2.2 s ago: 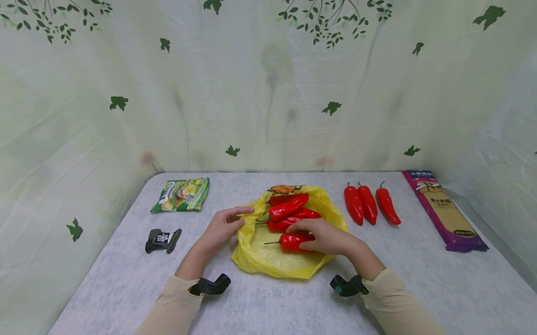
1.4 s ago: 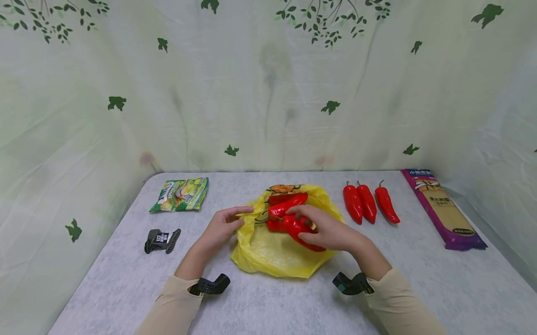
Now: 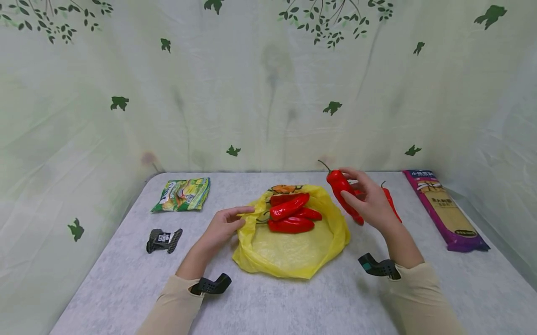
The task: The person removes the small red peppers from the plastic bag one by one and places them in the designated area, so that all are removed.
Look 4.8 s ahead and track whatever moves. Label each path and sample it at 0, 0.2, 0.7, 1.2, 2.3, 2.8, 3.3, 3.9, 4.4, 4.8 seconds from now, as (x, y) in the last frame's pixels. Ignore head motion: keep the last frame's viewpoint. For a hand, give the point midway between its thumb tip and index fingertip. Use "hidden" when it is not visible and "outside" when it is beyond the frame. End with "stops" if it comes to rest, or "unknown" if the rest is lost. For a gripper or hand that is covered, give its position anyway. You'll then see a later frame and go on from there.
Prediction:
red pepper: (344, 195) (350, 192) (363, 188) (374, 185) (397, 190) (403, 197) (403, 202) (395, 203) (392, 202) (388, 202)
right hand: (332, 181) (339, 178) (352, 173) (365, 173) (390, 182) (396, 190) (397, 196) (390, 198) (386, 196) (385, 187)

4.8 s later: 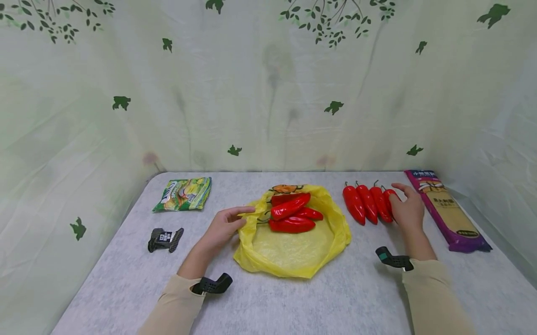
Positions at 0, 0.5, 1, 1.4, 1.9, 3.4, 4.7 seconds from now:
red pepper: (290, 206) (290, 206) (290, 206) (290, 206) (289, 208) (289, 212) (330, 205)
right hand: (386, 187) (367, 179) (335, 180) (299, 193) (284, 205) (280, 211) (317, 199)

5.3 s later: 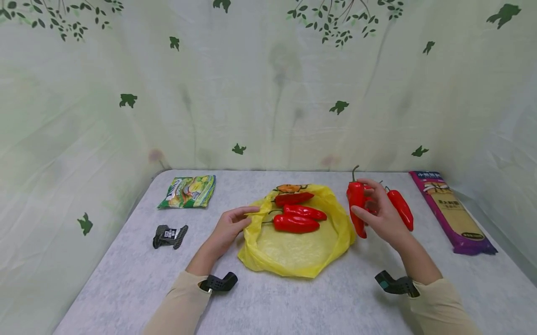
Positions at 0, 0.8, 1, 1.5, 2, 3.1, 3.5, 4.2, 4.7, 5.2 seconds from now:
red pepper: (357, 207) (372, 215) (374, 218) (377, 232) (379, 239) (381, 247) stops
right hand: (347, 194) (361, 195) (361, 197) (360, 213) (361, 221) (363, 229) (363, 224) (343, 206) (315, 209) (292, 216)

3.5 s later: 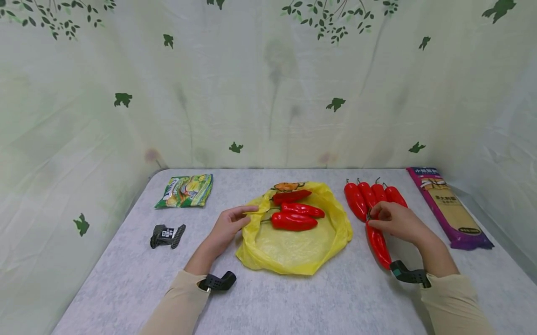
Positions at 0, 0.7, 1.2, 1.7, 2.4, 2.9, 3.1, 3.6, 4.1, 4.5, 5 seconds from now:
red pepper: (294, 221) (294, 221) (294, 221) (294, 221) (291, 221) (292, 223) (291, 227) (293, 236) (296, 236) (298, 233) (304, 229)
right hand: (361, 221) (340, 203) (312, 206) (289, 214) (276, 219) (275, 223) (274, 226) (272, 233) (275, 232) (277, 226) (283, 220)

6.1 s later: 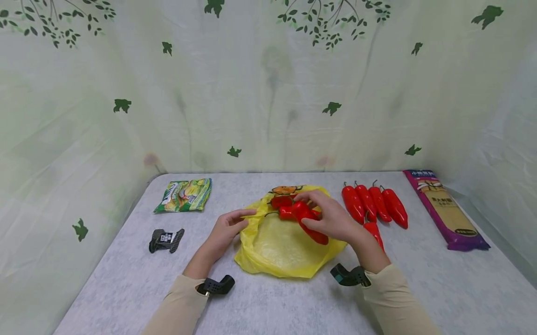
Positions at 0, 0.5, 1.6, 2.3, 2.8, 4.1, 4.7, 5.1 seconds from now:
red pepper: (310, 222) (329, 212) (357, 208) (382, 218) (388, 229) (389, 235) (393, 239) (393, 239)
right hand: (291, 211) (311, 200) (340, 194) (362, 200) (369, 213) (366, 208) (332, 196) (312, 200)

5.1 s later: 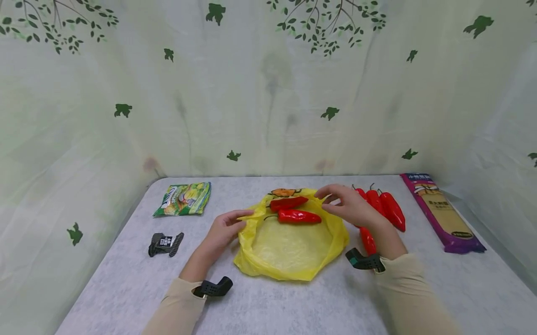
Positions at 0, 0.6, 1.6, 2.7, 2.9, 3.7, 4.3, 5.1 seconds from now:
red pepper: (299, 217) (295, 216) (296, 231) (298, 234) (299, 233) (306, 232) (323, 230) (352, 219)
right hand: (311, 203) (284, 216) (280, 230) (278, 230) (278, 226) (286, 219) (304, 215) (337, 202)

